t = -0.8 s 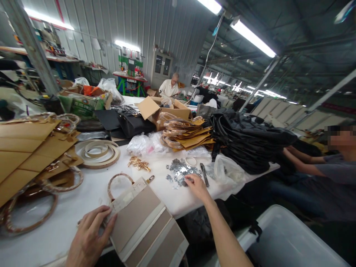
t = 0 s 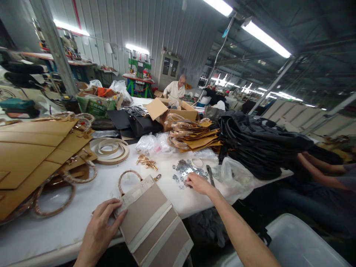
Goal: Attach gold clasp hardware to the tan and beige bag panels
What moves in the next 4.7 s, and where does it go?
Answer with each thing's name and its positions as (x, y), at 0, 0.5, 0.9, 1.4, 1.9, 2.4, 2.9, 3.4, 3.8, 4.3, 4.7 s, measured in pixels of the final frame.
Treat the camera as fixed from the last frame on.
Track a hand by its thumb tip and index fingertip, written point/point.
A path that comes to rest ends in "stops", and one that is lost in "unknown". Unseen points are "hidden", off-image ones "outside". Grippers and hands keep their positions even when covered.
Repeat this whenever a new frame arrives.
beige bag panel with ring handle: (154, 223) (153, 224) (152, 223) (152, 224) (152, 228) (145, 235) (145, 234) (145, 233) (144, 234) (149, 227) (152, 223)
small silver backing plate: hidden hidden hidden (190, 181) (184, 175) (123, 207) (121, 210) (120, 209) (118, 209) (122, 209) (122, 209)
left hand: (125, 212)/(121, 205) (125, 212)/(121, 205) (125, 212)/(121, 205) (125, 212)/(121, 205) (124, 213)/(122, 207) (122, 220)/(118, 208) (122, 219)/(118, 207) (122, 219)/(118, 207) (117, 212)/(118, 207) stops
right hand: (189, 182)/(188, 184) (193, 178)/(192, 182) (192, 183)/(190, 183) (191, 181)/(190, 182) (180, 175)/(181, 176) (121, 207)/(122, 206) (120, 208)/(119, 208) (122, 208)/(119, 204) (121, 208)/(118, 207) (143, 195)/(142, 189) (190, 176)/(189, 177)

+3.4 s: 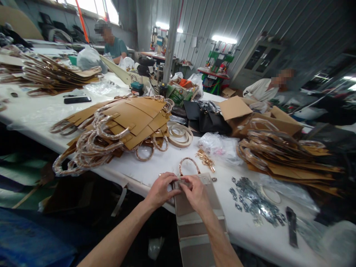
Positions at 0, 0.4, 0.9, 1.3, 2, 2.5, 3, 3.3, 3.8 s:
small silver backing plate: hidden hidden hidden (262, 203) (231, 185) (211, 183) stops
left hand: (180, 192)/(180, 181) (178, 184)/(180, 181) (180, 185)/(179, 180) (180, 186)/(178, 179) (210, 193)/(208, 180) (209, 185)/(205, 180) (208, 185)/(207, 183) stops
right hand: (182, 183)/(180, 179) (182, 183)/(179, 181) (205, 186)/(203, 180) (262, 202)/(258, 202) (233, 187)/(230, 185) (215, 183)/(213, 182) stops

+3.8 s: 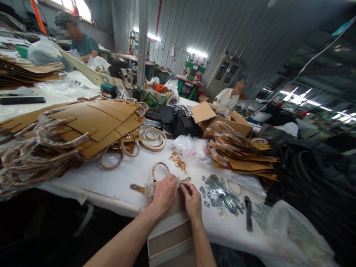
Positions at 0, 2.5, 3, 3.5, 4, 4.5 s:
black metal hand tool: (249, 213) (250, 206) (200, 181) (195, 187) (187, 181) (194, 177)
left hand: (178, 186)/(177, 185) (174, 202)/(176, 190) (177, 196)/(177, 190) (177, 194)/(177, 190) (175, 196)/(176, 191) (179, 199)/(177, 180)
right hand: (183, 185)/(182, 184) (247, 203)/(251, 205) (203, 171)/(202, 180) (203, 174)/(198, 188) (186, 167)/(185, 179) (195, 163)/(194, 177)

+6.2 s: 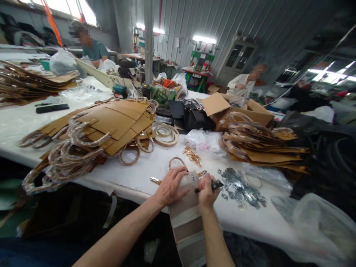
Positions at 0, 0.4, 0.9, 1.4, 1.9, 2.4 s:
beige bag panel with ring handle: (190, 217) (188, 219) (185, 218) (182, 211) (184, 214) (183, 215)
black metal hand tool: (209, 187) (209, 183) (187, 191) (178, 185) (179, 174) (176, 176)
left hand: (187, 190)/(187, 175) (171, 192)/(172, 183) (168, 190)/(172, 184) (168, 191)/(172, 186) (172, 195)/(171, 180) (173, 196)/(171, 181)
right hand: (208, 175)/(205, 188) (210, 171)/(209, 183) (193, 179)/(191, 193) (177, 173)/(177, 186) (180, 158)/(182, 172) (176, 160)/(180, 175)

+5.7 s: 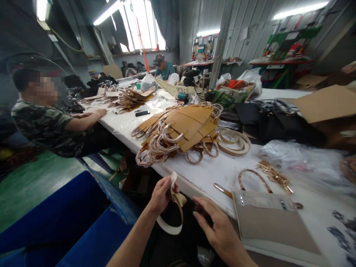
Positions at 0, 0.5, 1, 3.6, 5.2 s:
thin roll of beige tape: (170, 211) (160, 220) (165, 203) (89, 199) (203, 219)
left hand: (171, 179)/(175, 187) (159, 172)/(163, 183) (161, 174)/(163, 187) (159, 184)/(165, 174) (215, 212)/(218, 204)
right hand: (197, 214)/(192, 200) (181, 218)/(183, 224) (174, 205)/(172, 203) (188, 213)/(185, 210) (309, 208)/(304, 205)

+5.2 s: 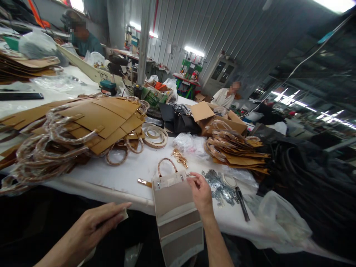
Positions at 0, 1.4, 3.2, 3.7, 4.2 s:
thin roll of beige tape: (103, 237) (129, 213) hidden (35, 215) outside
left hand: (122, 218)/(130, 205) (128, 216)/(137, 184) unknown
right hand: (188, 177)/(188, 176) (147, 205)/(144, 193) (160, 186)/(160, 188) (159, 182)/(163, 180) (159, 185)/(162, 184)

